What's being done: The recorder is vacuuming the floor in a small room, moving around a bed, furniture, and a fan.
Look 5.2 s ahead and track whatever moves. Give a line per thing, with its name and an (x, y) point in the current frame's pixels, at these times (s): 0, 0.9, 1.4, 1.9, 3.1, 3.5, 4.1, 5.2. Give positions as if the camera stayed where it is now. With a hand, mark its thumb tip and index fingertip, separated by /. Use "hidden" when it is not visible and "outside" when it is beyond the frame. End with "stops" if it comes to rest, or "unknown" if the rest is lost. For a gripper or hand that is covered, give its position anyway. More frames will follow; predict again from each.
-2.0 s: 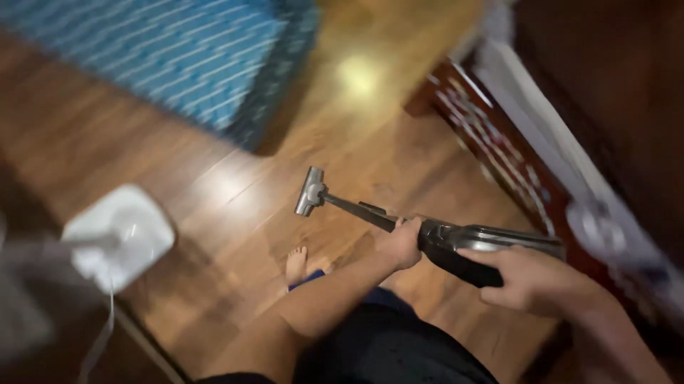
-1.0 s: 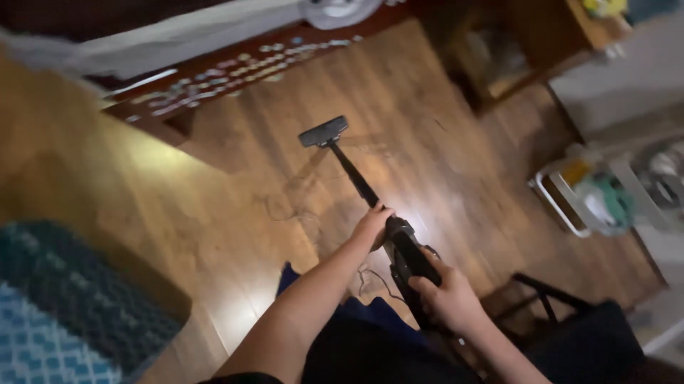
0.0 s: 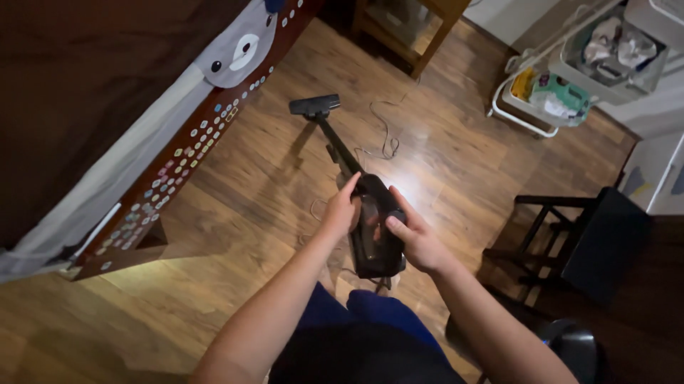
black stick vacuum cleaner: (363, 190) (431, 224) (483, 227) (473, 226) (477, 196) (517, 144) (568, 52) outside
small wooden table: (406, 30) (406, 30) (406, 30) (406, 30) (406, 30) (406, 30) (406, 30) outside
left hand: (358, 198)/(359, 173) (447, 224)/(431, 213) (501, 238)/(486, 232) (485, 235)/(475, 229) (473, 202)/(473, 198) (489, 171)/(504, 150) (555, 82)/(557, 88) outside
right hand: (391, 218)/(394, 189) (463, 267)/(470, 245) (510, 272)/(520, 259) (503, 274)/(511, 255) (512, 231)/(517, 212) (559, 163)/(555, 139) (634, 26)/(612, 15) outside

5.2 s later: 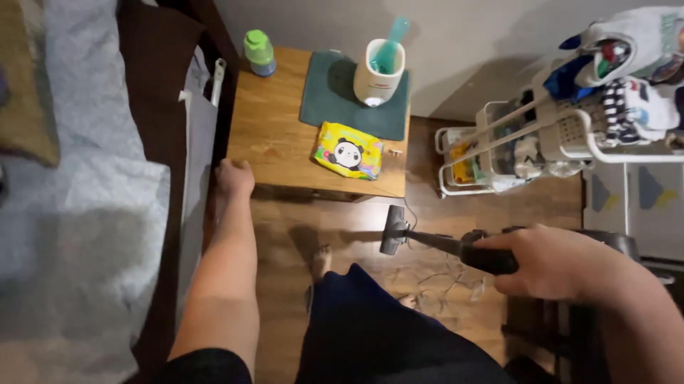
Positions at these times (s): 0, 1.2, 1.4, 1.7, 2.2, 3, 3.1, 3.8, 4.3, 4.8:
black stick vacuum cleaner: (470, 250) (549, 352) (564, 364) (583, 378) (588, 382) (555, 368) (554, 376) outside outside outside
small wooden table: (317, 128) (335, 153) (353, 163) (383, 177) (402, 174) (420, 179) stops
left hand: (243, 162)/(229, 162) (308, 218)/(281, 221) (339, 231)/(317, 234) (384, 246)/(364, 254) (433, 249)/(423, 254) (482, 319)/(492, 311) (483, 332)/(491, 319) (391, 364)/(398, 351) (341, 357)/(346, 331) (284, 380)/(287, 360)
right hand: (496, 286)/(475, 250) outside/(552, 362) outside/(571, 361) outside/(587, 376) outside outside outside outside outside outside

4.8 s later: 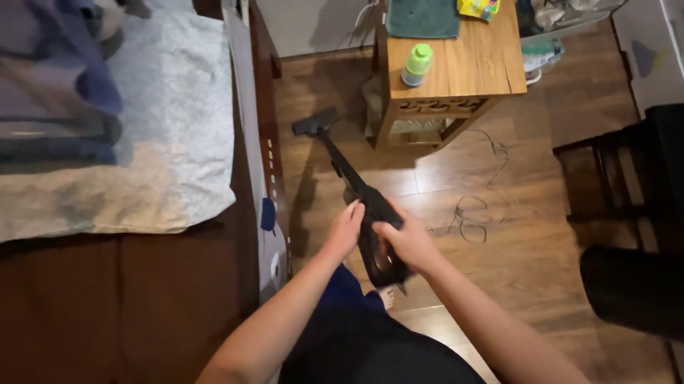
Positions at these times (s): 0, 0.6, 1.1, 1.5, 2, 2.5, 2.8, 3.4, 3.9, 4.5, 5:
black stick vacuum cleaner: (361, 197) (302, 149) (286, 118) (286, 114) (352, 220) (388, 291) (358, 242) (312, 137) (316, 104) (320, 133) (366, 233)
left hand: (362, 207)/(361, 200) (306, 171)/(315, 170) (296, 151)/(295, 137) (295, 145)/(294, 130) (340, 238)/(344, 203) (384, 305)/(393, 268) (356, 241)/(362, 238) (300, 153)/(310, 153) (308, 130)/(322, 135) (319, 152)/(327, 126) (368, 238)/(381, 230)
right hand: (378, 228)/(377, 203) (311, 165)/(320, 148) (289, 133)/(299, 120) (289, 123)/(299, 111) (355, 270)/(365, 232) (390, 356)/(399, 311) (351, 284)/(359, 255) (304, 150)/(312, 141) (298, 119)/(322, 100) (309, 149)/(317, 137) (362, 282)/(368, 247)

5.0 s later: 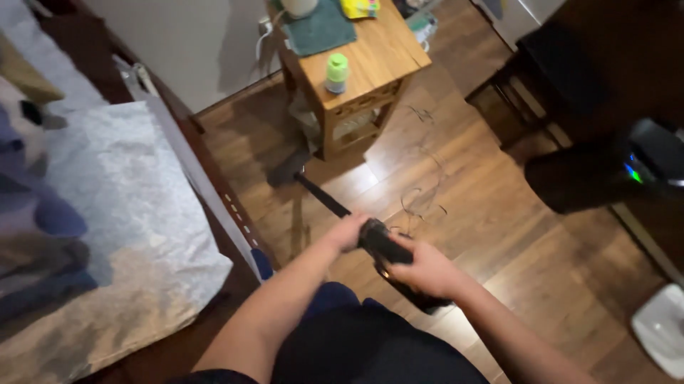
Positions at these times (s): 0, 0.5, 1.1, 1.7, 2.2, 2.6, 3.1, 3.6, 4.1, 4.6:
black stick vacuum cleaner: (369, 231) (500, 327) (457, 255) (484, 221) (560, 268) (594, 292) (606, 296) (591, 265) (580, 282) (522, 301)
left hand: (368, 237)/(376, 225) (477, 322)/(489, 310) (437, 258)/(443, 253) (459, 232)/(466, 226) (533, 270)/(537, 270) (559, 287)/(563, 284) (575, 288)/(582, 288) (559, 263)/(570, 248) (545, 293)/(557, 286) (563, 363)/(565, 362)
right hand: (396, 272)/(382, 241) outside/(536, 350) (504, 298)/(495, 265) (534, 259)/(521, 223) (645, 333)/(619, 287) outside/(671, 328) (674, 365)/(667, 330) (661, 322)/(641, 293) (607, 366)/(611, 352) outside

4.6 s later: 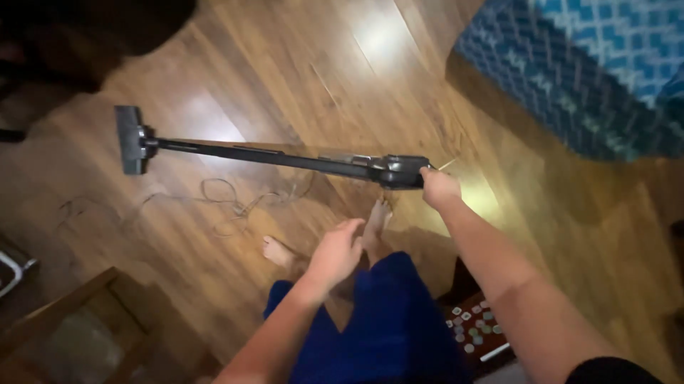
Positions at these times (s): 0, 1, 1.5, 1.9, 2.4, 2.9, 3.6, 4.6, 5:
black stick vacuum cleaner: (310, 163) (311, 166) (162, 157) stops
small wooden table: (75, 336) (75, 336) (75, 336) (75, 336) (75, 336) outside outside outside outside
left hand: (360, 238)/(362, 222) (361, 254)/(362, 239) (240, 326)/(232, 309) outside outside outside/(46, 383) outside outside outside
right hand: (430, 187)/(425, 178) (418, 189)/(415, 178) (291, 260)/(271, 232) outside outside outside outside outside outside

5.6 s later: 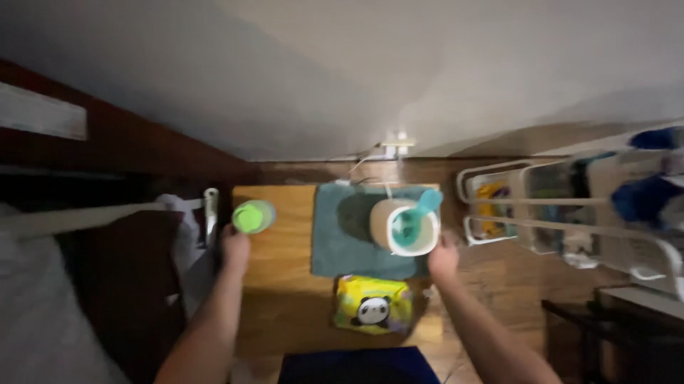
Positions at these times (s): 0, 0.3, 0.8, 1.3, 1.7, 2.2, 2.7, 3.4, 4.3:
small wooden table: (337, 267) (333, 248) (334, 233) (326, 209) stops
white tiered rolling cart: (582, 208) (582, 208) (582, 208) (582, 208) (582, 208) (582, 208) (590, 198) (591, 212) (625, 208)
left hand: (238, 222)/(239, 224) (237, 203)/(240, 206) (240, 197)/(237, 200) (362, 296)/(359, 277) (497, 366)/(498, 351) (650, 354)/(646, 345) (678, 302)/(658, 284) outside/(675, 309) outside/(670, 306)
right hand: (436, 231)/(434, 235) (433, 213)/(432, 217) (429, 201)/(434, 204) (470, 350)/(486, 334) outside outside outside outside outside

